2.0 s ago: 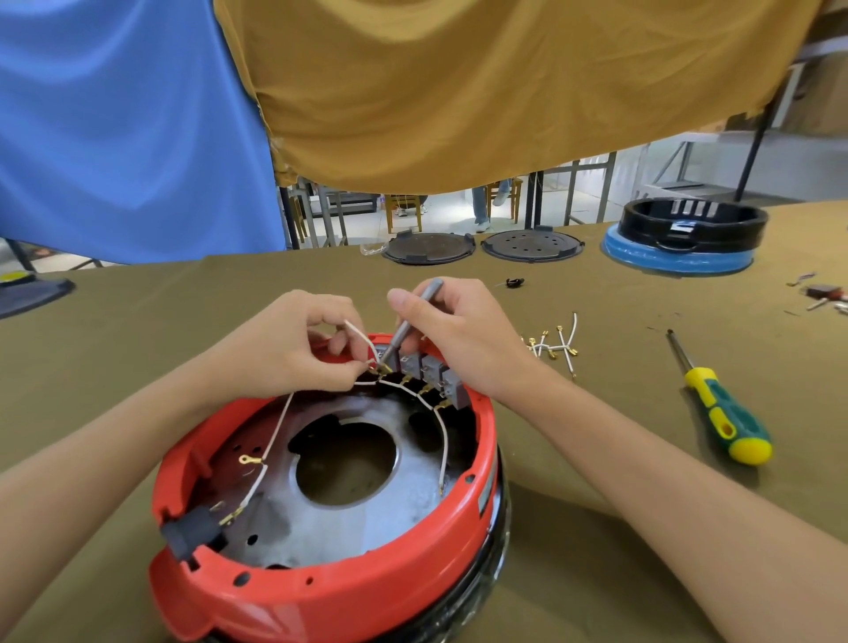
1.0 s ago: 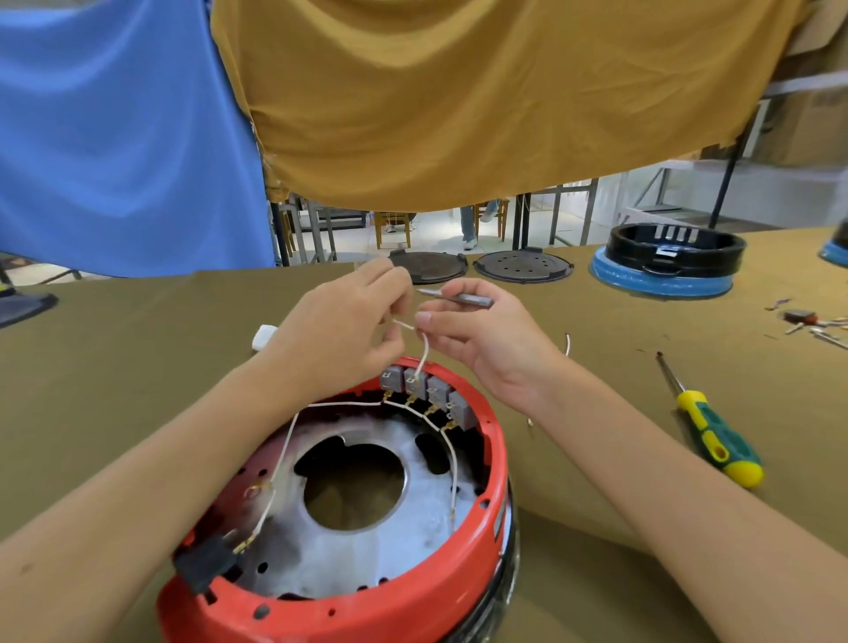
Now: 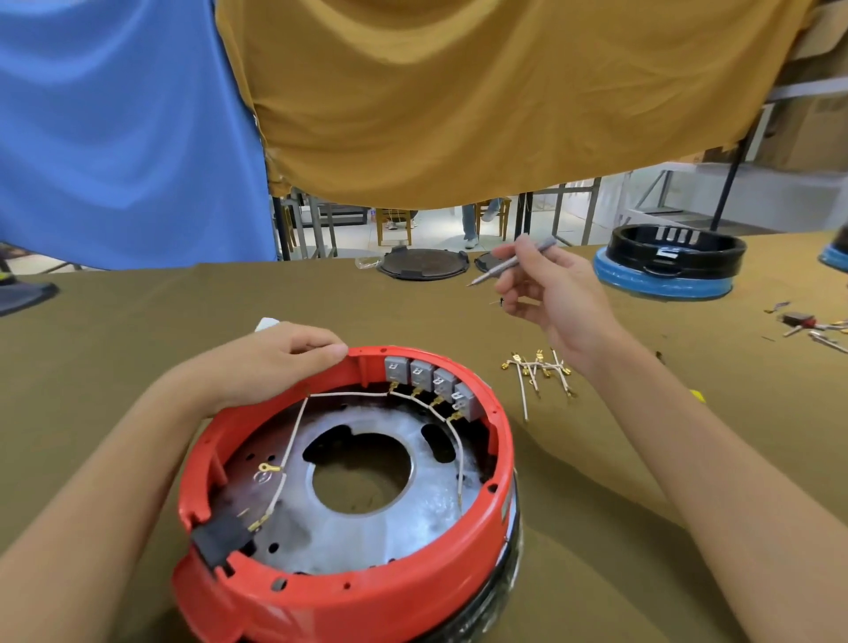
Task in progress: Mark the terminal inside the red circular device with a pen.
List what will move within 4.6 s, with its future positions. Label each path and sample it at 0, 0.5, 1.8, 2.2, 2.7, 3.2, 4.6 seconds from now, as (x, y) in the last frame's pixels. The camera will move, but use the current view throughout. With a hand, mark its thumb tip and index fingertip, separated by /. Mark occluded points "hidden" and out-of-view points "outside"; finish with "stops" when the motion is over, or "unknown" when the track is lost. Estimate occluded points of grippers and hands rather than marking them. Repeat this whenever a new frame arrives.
grey marking pen: (514, 261) (457, 290) (435, 336) (431, 344) (431, 332) (431, 339) (441, 318)
red circular device housing: (347, 493) (389, 480) (406, 510) (405, 510) (410, 498) (414, 496) (418, 462)
left hand: (349, 345)/(354, 373) (324, 349)/(328, 367) (402, 412)/(401, 408) (402, 405)/(401, 407) (402, 397)/(399, 401) (396, 395)/(403, 397) (408, 374)/(415, 378)
right hand: (518, 240)/(496, 257) (454, 272)/(450, 286) (415, 319)/(424, 340) (408, 331)/(419, 352) (411, 326)/(421, 342) (410, 332)/(419, 350) (421, 305)/(433, 324)

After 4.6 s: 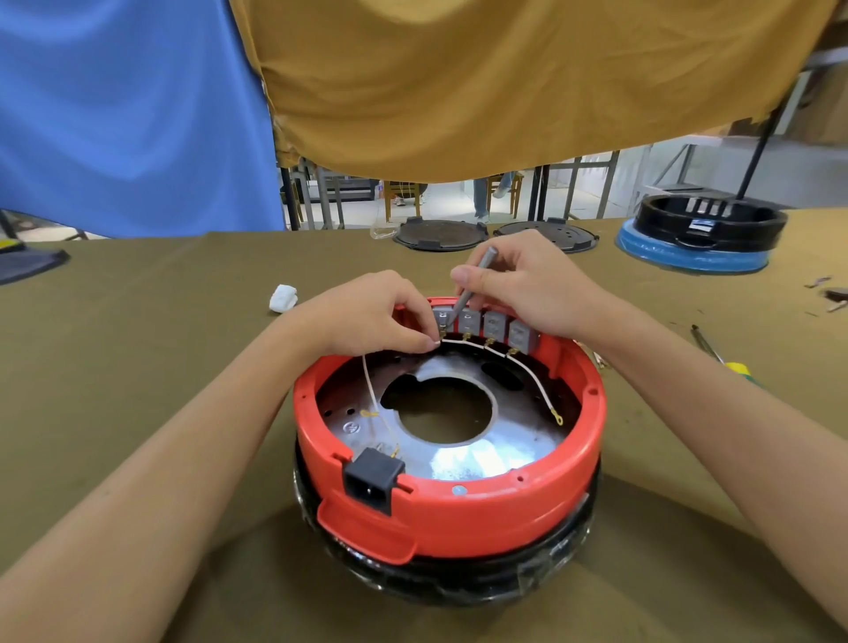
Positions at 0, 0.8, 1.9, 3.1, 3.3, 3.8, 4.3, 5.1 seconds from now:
red circular device housing: (448, 432) (443, 434) (443, 434) (443, 434) (443, 434) (443, 434) (443, 434) (431, 452)
left hand: (436, 343)/(443, 346) (436, 343)/(441, 346) (436, 346)/(441, 346) (435, 348)/(443, 348) (437, 347)/(444, 347) (436, 348)/(442, 350) (437, 346)/(437, 351) (425, 359)/(436, 353)
right hand: (452, 269)/(464, 290) (455, 288)/(460, 304) (442, 262)/(454, 291) (447, 259)/(456, 290) (446, 265)/(456, 289) (444, 260)/(454, 293) (443, 267)/(457, 297) (458, 272)/(467, 297)

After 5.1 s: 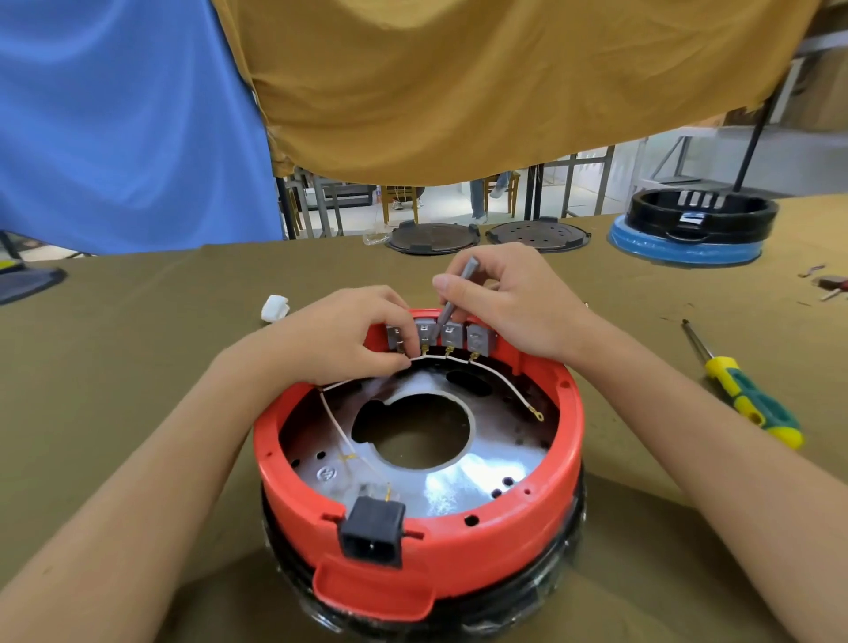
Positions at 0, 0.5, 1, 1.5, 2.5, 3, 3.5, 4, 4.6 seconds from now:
right hand: (439, 277)/(449, 301) (425, 290)/(436, 310) (421, 274)/(438, 301) (420, 276)/(437, 302) (423, 271)/(437, 301) (418, 306)/(432, 320) (432, 274)/(443, 303) (421, 294)/(438, 317) (418, 289)/(438, 312)

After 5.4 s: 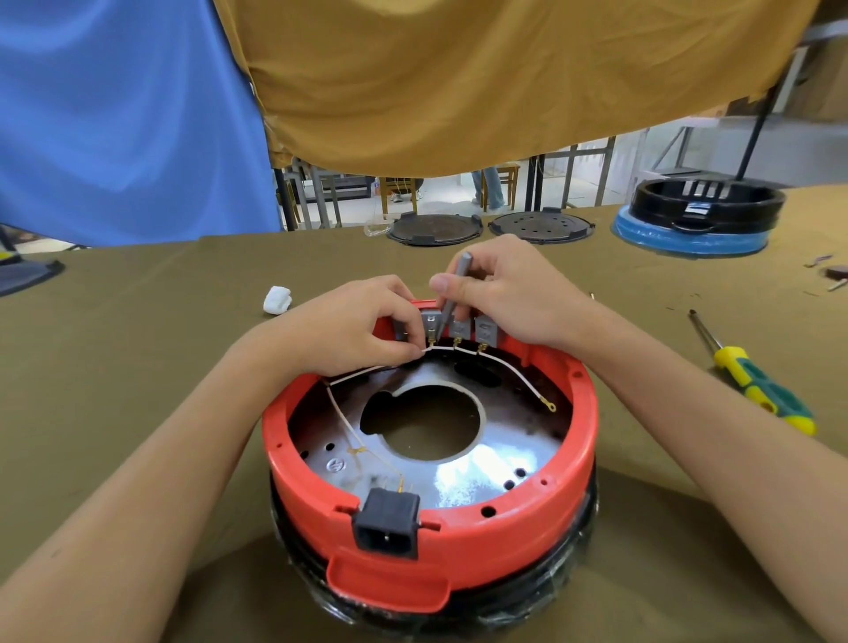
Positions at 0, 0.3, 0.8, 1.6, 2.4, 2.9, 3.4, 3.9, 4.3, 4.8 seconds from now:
right hand: (427, 277)/(444, 303) (429, 281)/(445, 302) (424, 308)/(431, 317) (429, 276)/(445, 295) (428, 288)/(441, 301) (427, 274)/(446, 295) (425, 286)/(441, 300) (420, 289)/(442, 310) (429, 283)/(442, 299) (426, 273)/(445, 294)

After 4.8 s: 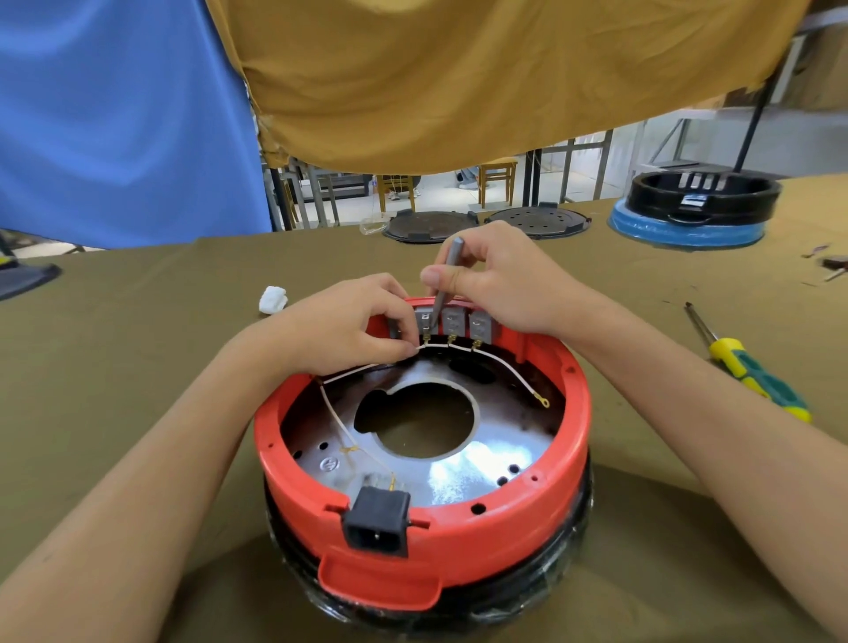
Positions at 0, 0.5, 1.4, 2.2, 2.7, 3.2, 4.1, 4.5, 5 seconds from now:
grey marking pen: (445, 282) (445, 285) (449, 285) (453, 280) (450, 283) (452, 282) (452, 284) (454, 286) (461, 275)
left hand: (416, 352)/(420, 353) (416, 350)/(419, 352) (414, 351)/(418, 352) (414, 350)/(418, 351) (416, 350)/(419, 353) (416, 350)/(419, 351) (415, 352)/(420, 355) (418, 355)/(422, 358) (405, 325)/(421, 326)
right hand: (419, 270)/(439, 291) (419, 281)/(435, 296) (426, 276)/(436, 290) (430, 267)/(444, 288) (426, 278)/(437, 293) (429, 278)/(438, 293) (430, 269)/(438, 288) (435, 262)/(440, 292) (444, 248)/(447, 279)

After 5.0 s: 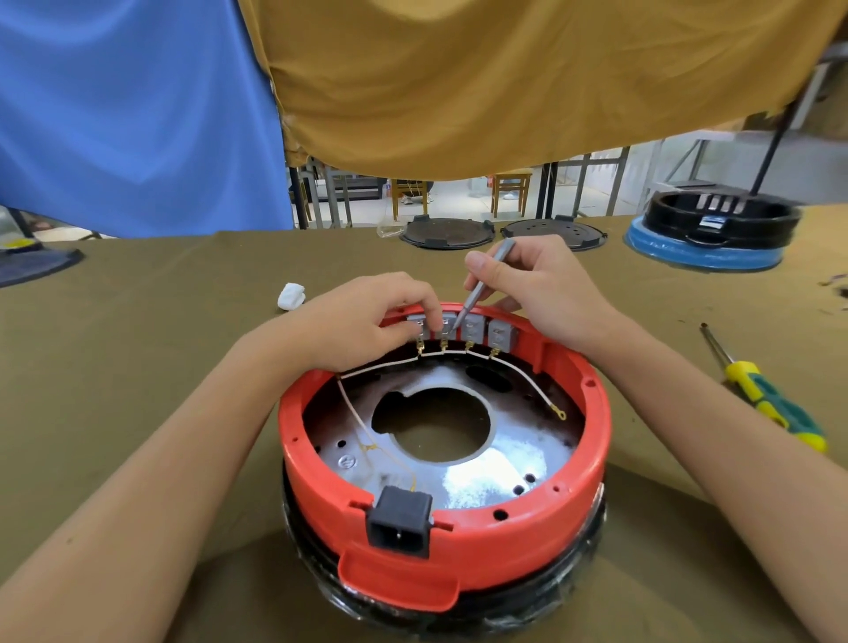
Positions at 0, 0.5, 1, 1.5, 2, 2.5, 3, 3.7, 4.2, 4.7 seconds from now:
grey marking pen: (484, 282) (476, 281) (481, 278) (474, 292) (469, 298) (466, 296) stops
left hand: (425, 328)/(441, 330) (417, 325)/(429, 316) (417, 324)/(429, 312) (429, 363)/(431, 363) (432, 361)/(435, 361) stops
right hand: (469, 255)/(469, 286) (462, 261)/(464, 285) (464, 260)/(469, 284) (450, 280)/(462, 296) (446, 297)/(456, 308) (441, 298)/(453, 309) (435, 296)/(451, 309) (437, 285)/(456, 305) (431, 285)/(449, 302) (434, 298)/(448, 311)

